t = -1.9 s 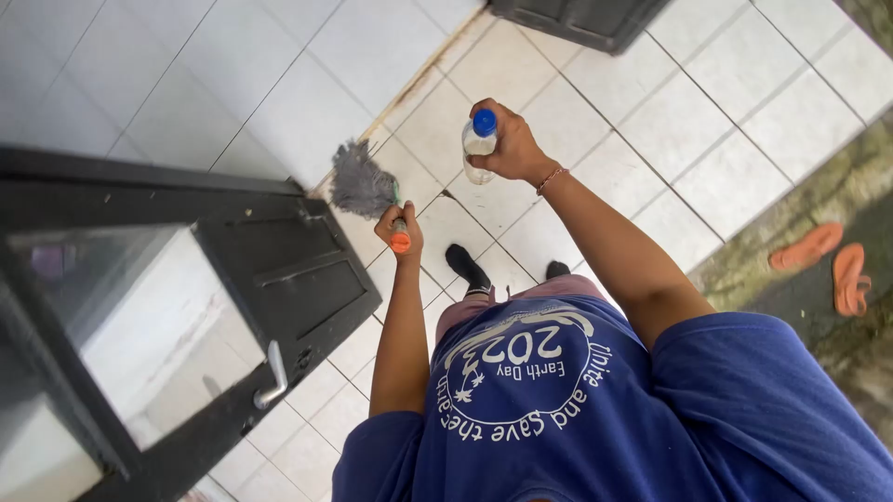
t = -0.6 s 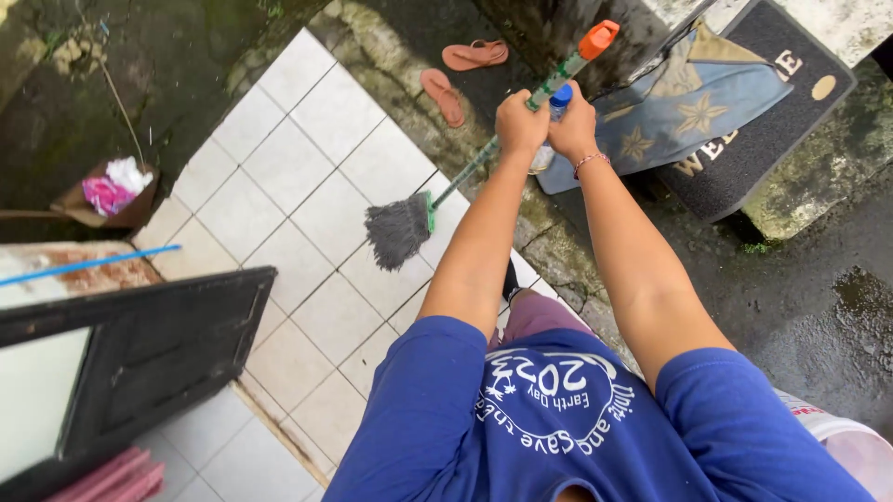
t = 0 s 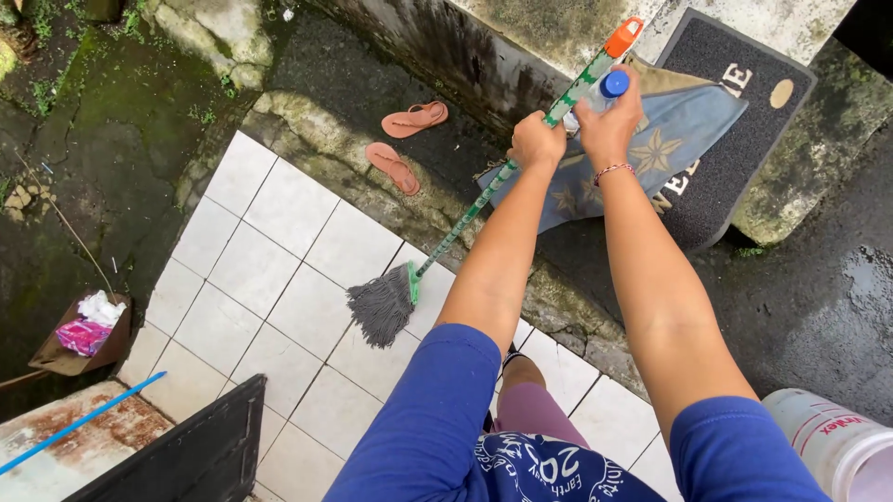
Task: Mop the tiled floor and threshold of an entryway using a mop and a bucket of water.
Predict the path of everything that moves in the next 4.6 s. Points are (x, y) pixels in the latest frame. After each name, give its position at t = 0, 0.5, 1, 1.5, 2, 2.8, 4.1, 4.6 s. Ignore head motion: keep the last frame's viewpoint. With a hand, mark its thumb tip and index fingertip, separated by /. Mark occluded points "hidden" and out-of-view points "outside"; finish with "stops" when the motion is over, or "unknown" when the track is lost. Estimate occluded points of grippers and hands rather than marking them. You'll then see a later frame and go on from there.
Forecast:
grey string mop with green handle: (481, 202) (488, 184) (469, 210) (297, 450) outside outside outside outside
clear plastic bottle with blue cap: (596, 103) (618, 45) (603, 42) hidden hidden hidden hidden hidden
left hand: (561, 120)/(547, 117) (568, 106)/(550, 103) (542, 133)/(524, 140) (322, 352)/(327, 348) outside outside outside outside
right hand: (579, 99)/(612, 71) (597, 34)/(645, 7) (625, 52)/(583, 46) outside outside outside outside outside

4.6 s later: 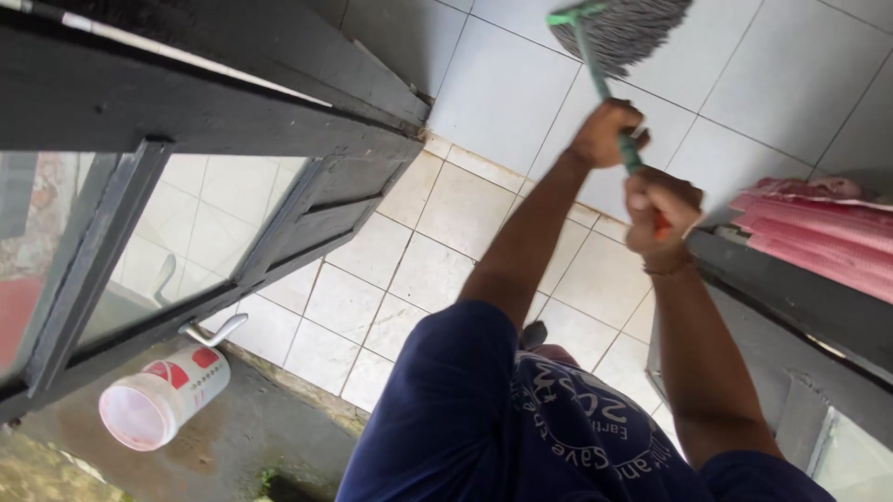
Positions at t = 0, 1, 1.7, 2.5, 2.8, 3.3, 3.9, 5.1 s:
grey string mop with green handle: (604, 95) (674, 331) (587, 301) (496, 221) (513, 242) (531, 260) (517, 233) (523, 252)
left hand: (645, 140)/(625, 139) (721, 365)/(725, 349) (668, 309)/(664, 299) (568, 222)/(566, 222) (593, 232)/(594, 235) (587, 234)/(586, 241) (572, 208)/(568, 215) (565, 214)/(568, 233)
right hand: (641, 187)/(637, 205) (788, 499)/outside (738, 417)/(742, 420) (596, 315)/(599, 311) (647, 345)/(670, 362) (650, 379)/(666, 385) (605, 316)/(619, 321) (605, 381)/(633, 380)

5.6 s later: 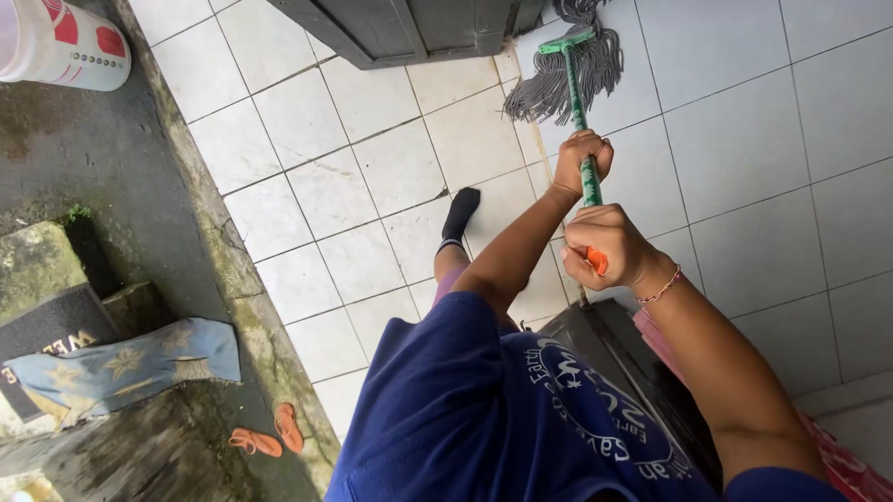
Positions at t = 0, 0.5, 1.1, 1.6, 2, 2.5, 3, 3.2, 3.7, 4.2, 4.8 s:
grey string mop with green handle: (579, 123) (576, 142) (597, 120) (699, 291) (733, 287) outside (607, 65) (592, 210) (541, 366) (514, 175) (607, 362)
left hand: (605, 160)/(593, 174) (602, 164)/(591, 181) (611, 138)/(595, 150) (703, 349)/(694, 346) (696, 337)/(694, 330) (598, 56)/(588, 47) (575, 142)/(567, 130) (564, 277)/(555, 263) (525, 391)/(520, 376) (493, 202)/(486, 194) (554, 389)/(548, 374)
right hand: (564, 263)/(588, 269) (577, 285)/(605, 287) (591, 229)/(608, 241) (762, 412)/(754, 431) (741, 329)/(736, 362) (594, 66)/(603, 92) (580, 189)/(574, 202) (562, 365)/(547, 355) (485, 454)/(467, 460) (434, 266)/(437, 284) (545, 434)/(520, 434)

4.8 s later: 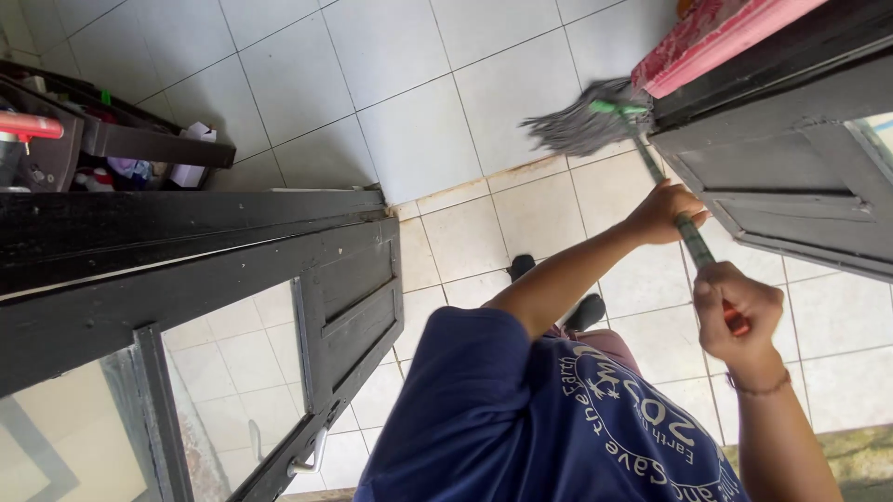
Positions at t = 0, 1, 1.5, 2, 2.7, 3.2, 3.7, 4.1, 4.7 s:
grey string mop with green handle: (656, 174) (320, 166) (510, 253) (611, 360) outside outside outside outside outside
left hand: (700, 215)/(681, 220) (379, 194)/(369, 190) (577, 277)/(571, 277) (638, 352)/(621, 350) (707, 493)/(694, 481) outside outside outside outside
right hand: (708, 282)/(707, 307) (382, 228)/(394, 228) (629, 364)/(635, 387) (646, 476)/(654, 493) outside outside outside outside outside

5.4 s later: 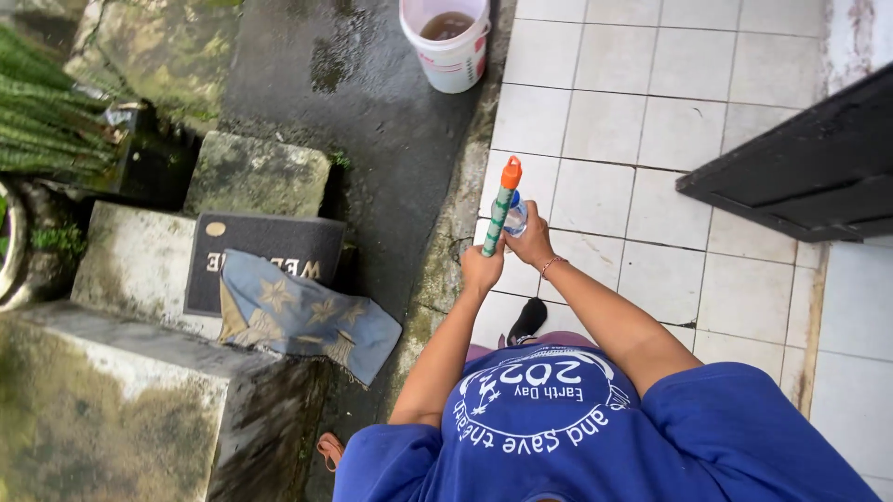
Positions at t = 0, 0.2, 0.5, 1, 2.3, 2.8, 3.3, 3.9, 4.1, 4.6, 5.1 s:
grey string mop with green handle: (487, 254) (540, 177) (595, 10) outside outside outside outside outside outside outside outside
clear plastic bottle with blue cap: (513, 219) (588, 173) (674, 85) (700, 19) (798, 77) outside outside outside outside outside outside
black glazed door with silver handle: (806, 167) (806, 167) (806, 167) (806, 167) (806, 167) outside outside outside outside outside outside
left hand: (502, 237)/(493, 257) (563, 154)/(548, 184) outside/(609, 19) outside outside outside outside outside outside outside outside
right hand: (497, 230)/(518, 206) (574, 175)/(602, 159) (671, 70)/(691, 63) outside/(710, 4) (805, 48)/(802, 65) outside outside outside outside outside outside

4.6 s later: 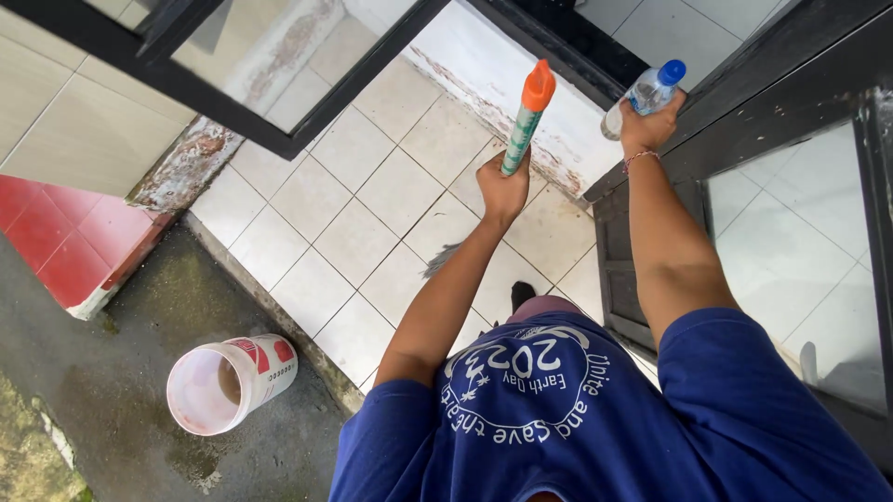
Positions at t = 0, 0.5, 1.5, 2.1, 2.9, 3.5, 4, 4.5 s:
grey string mop with green handle: (502, 179) (535, 158) (541, 98) (486, 170) (407, 82) (457, 116) (503, 155) (433, 82)
clear plastic bottle with blue cap: (643, 99) (672, 50) (674, 66) stops
black glazed door with silver handle: (774, 237) (612, 125) stops
left hand: (525, 144)/(522, 165) (573, 131)/(562, 151) (611, 62)/(594, 59) (528, 167)/(520, 172) (441, 145)/(426, 123) (494, 166)/(481, 165) (604, 198)/(569, 186) (457, 149)/(445, 150)
right hand: (621, 98)/(670, 81) (649, 57)/(702, 34) outside/(653, 15) (541, 181)/(521, 171) (442, 118)/(449, 120) (532, 167)/(549, 177) (611, 226)/(632, 236) (442, 93)/(461, 107)

